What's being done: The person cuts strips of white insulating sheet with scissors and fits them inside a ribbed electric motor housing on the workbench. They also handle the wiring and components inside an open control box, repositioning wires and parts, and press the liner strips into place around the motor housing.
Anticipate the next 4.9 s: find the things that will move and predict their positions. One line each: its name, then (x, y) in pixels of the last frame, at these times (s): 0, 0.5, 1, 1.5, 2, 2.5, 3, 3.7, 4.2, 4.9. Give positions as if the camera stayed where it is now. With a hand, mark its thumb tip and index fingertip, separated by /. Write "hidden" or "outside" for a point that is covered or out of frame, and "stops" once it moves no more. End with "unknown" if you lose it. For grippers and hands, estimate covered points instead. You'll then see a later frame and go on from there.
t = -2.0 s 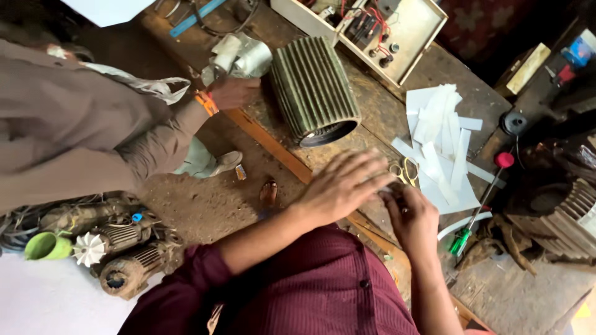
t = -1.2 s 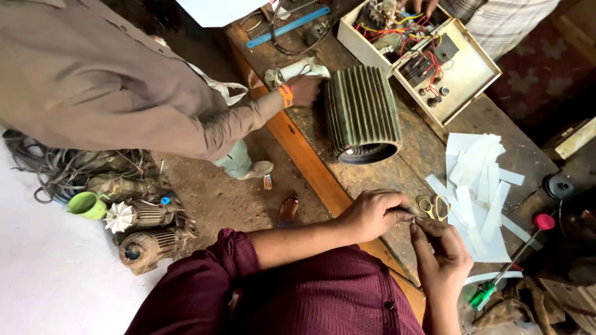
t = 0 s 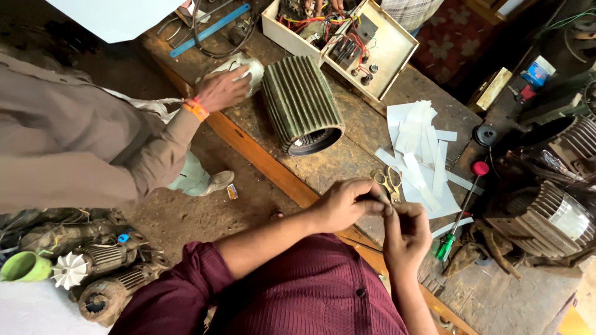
brass-handled scissors: (392, 191) (392, 191) (392, 191) (392, 191) (392, 191) (392, 191) (392, 191) (375, 191) (370, 197) (376, 199)
white insulating strip: (389, 205) (368, 191) (338, 177) (319, 179) (303, 167) (315, 169) (323, 179) (322, 151) (323, 150) (317, 144)
left hand: (383, 210)/(382, 205) (364, 186)/(362, 177) (335, 185)/(337, 167) (309, 183)/(314, 165) (304, 166)/(306, 160) (308, 168)/(313, 161) (319, 175)/(316, 169) (335, 177)/(340, 172) (331, 181)/(343, 165) (335, 170)/(342, 167)
right hand: (389, 208)/(395, 210) (371, 198)/(374, 194) (346, 185)/(350, 183) (347, 185)/(351, 181) (302, 175)/(307, 171) (323, 181)/(325, 177) (326, 187)/(328, 184) (355, 160)/(366, 152) (344, 164)/(352, 171) (348, 159)/(356, 164)

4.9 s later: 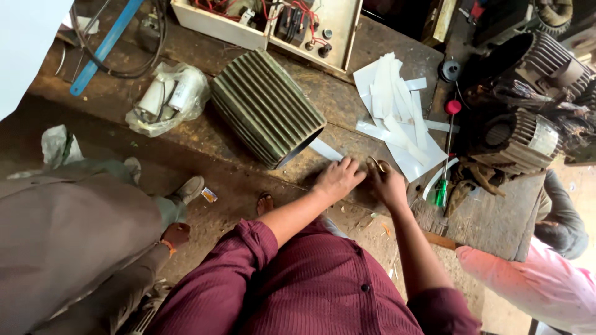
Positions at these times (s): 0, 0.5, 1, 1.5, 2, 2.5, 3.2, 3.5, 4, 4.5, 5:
brass-handled scissors: (383, 171) (398, 186) (397, 193) (402, 201) (407, 201) (386, 186) (378, 187) (375, 191) (395, 170) (403, 177) (403, 177)
white insulating strip: (328, 152) (375, 173) (366, 207) (355, 207) (363, 204) (327, 159) (329, 165) (330, 162) (323, 167) (392, 177) (379, 175)
left hand: (358, 175)/(364, 170) (374, 206)/(367, 199) (373, 175)/(369, 176) (384, 183)/(378, 180) (387, 179)/(385, 175) (359, 186)/(357, 185) (350, 193)/(356, 175) (354, 191)/(356, 178) (369, 173)/(377, 167) (386, 169)/(383, 164) (337, 137)/(340, 122)
right hand: (366, 159)/(372, 158) (374, 176)/(379, 176) (375, 188)/(379, 181) (383, 189)/(386, 181) (389, 185)/(390, 182) (375, 176)/(382, 172) (357, 172)/(359, 169) (367, 177)/(365, 170) (392, 170)/(402, 159) (385, 181)/(399, 167) (372, 180)/(380, 169)

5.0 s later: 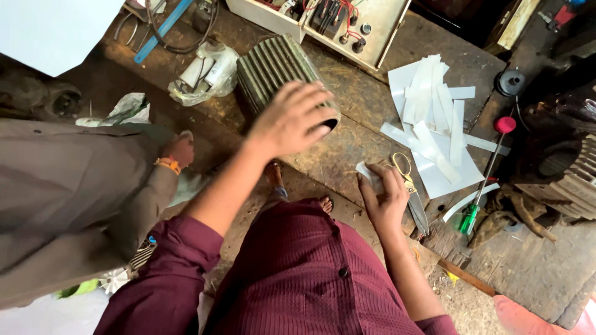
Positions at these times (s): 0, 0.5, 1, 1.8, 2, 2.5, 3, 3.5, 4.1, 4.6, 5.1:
green ribbed motor housing: (284, 86) (284, 94) (287, 95) (289, 94) (288, 95) (287, 92) (287, 92) (286, 94) (308, 102) (302, 93) (297, 106)
white insulating strip: (368, 173) (361, 174) (337, 145) (325, 142) (321, 137) (320, 137) (319, 136) hidden hidden hidden hidden
left hand: (327, 125)/(334, 111) (322, 118)/(319, 96) (326, 115)/(329, 96) (328, 116)/(330, 96) (327, 116)/(328, 97) (325, 115)/(327, 97) (325, 116)/(326, 96) (249, 73)/(223, 54) (220, 121)/(221, 111) (227, 124)/(229, 111) (223, 119)/(231, 108)
right hand: (361, 177)/(370, 167) (356, 177)/(364, 170) (332, 147)/(337, 141) (320, 148)/(332, 140) (319, 143)/(328, 142) (318, 142)/(325, 139) (318, 145)/(324, 142) (330, 137)/(326, 134) (326, 74)/(317, 71) (305, 76)/(295, 74) (316, 118)/(317, 109)

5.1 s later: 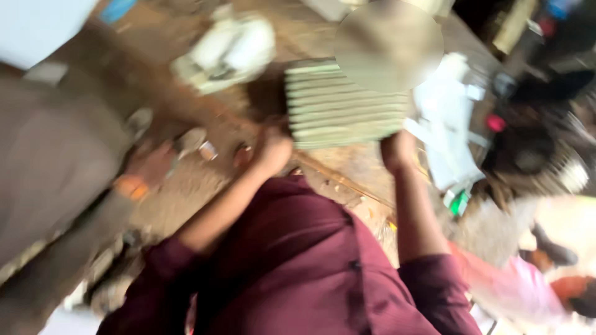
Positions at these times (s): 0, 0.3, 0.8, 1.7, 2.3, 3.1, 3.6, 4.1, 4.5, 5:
green ribbed motor housing: (346, 102) (326, 95) (338, 89) stops
white insulating strip: hidden (478, 160) (477, 145) (533, 150) (474, 169) (427, 149) (437, 139) (435, 140) (438, 140) (449, 146)
left hand: (292, 124)/(299, 110) (283, 60)/(276, 60) (423, 156)/(426, 122) (396, 197)/(394, 181) (428, 171)/(448, 156) (413, 165)/(425, 151) (423, 154)/(424, 145) (416, 154)/(416, 142) (422, 154)/(425, 145) (395, 148)/(398, 140)
right hand: (382, 124)/(379, 112) (388, 132)/(377, 121) (451, 133)/(464, 128) (512, 143)/(550, 134) (453, 171)/(495, 147) (428, 168)/(436, 161) (424, 164)/(432, 157) (420, 165)/(427, 158) (420, 164)/(428, 163) (480, 170)/(479, 169)

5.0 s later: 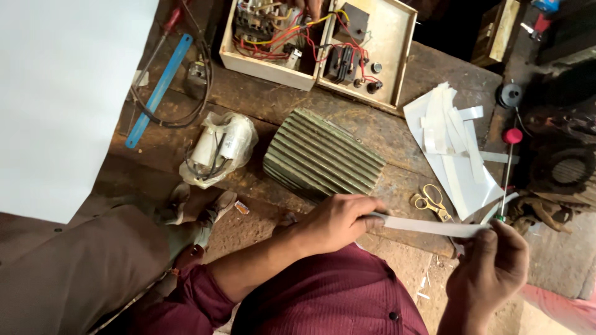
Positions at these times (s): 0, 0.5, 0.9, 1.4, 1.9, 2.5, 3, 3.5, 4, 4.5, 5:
white insulating strip: (430, 226) (456, 185) (414, 161) stops
white insulating strip: hidden hidden hidden hidden hidden (448, 169) (467, 171) (404, 164) (381, 146) (381, 147) (381, 151)
thin red wire: (272, 52) (272, 52) (272, 52) (272, 52) (272, 52) (272, 52) (272, 52) (272, 52) (272, 52) (274, 11) (283, 86)
left hand: (383, 224)/(385, 214) (364, 190)/(361, 177) (362, 188)/(358, 180) (361, 189)/(360, 182) (360, 190)/(358, 184) (360, 191)/(359, 184) (361, 191)/(359, 184) (366, 186)/(366, 177) (338, 147)/(340, 142) (214, 7)/outside (290, 82)/(276, 80)
right hand: (487, 231)/(487, 229) (471, 209)/(474, 202) (462, 182)/(479, 178) (461, 181)/(497, 175) (493, 190)/(512, 190) (442, 179)/(458, 178) (478, 187)/(479, 190) (409, 184)/(415, 182) (394, 168)/(398, 168) stops

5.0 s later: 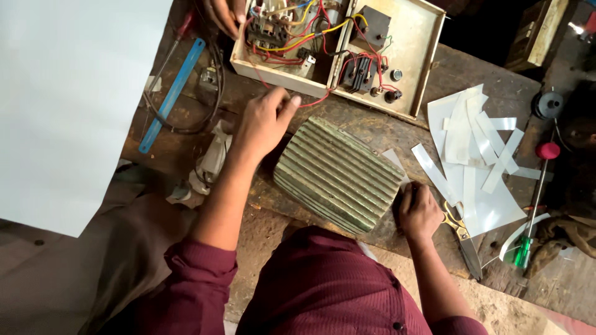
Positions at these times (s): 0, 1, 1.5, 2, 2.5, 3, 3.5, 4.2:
thin red wire: (289, 100) (272, 101) (256, 112) stops
left hand: (297, 94)/(283, 92) (292, 117)/(282, 102) (273, 47)/(269, 34) (283, 35)/(274, 32) (258, 26)/(260, 13) (259, 37)/(265, 26) (294, 39)/(311, 37) (253, 78)/(257, 74)

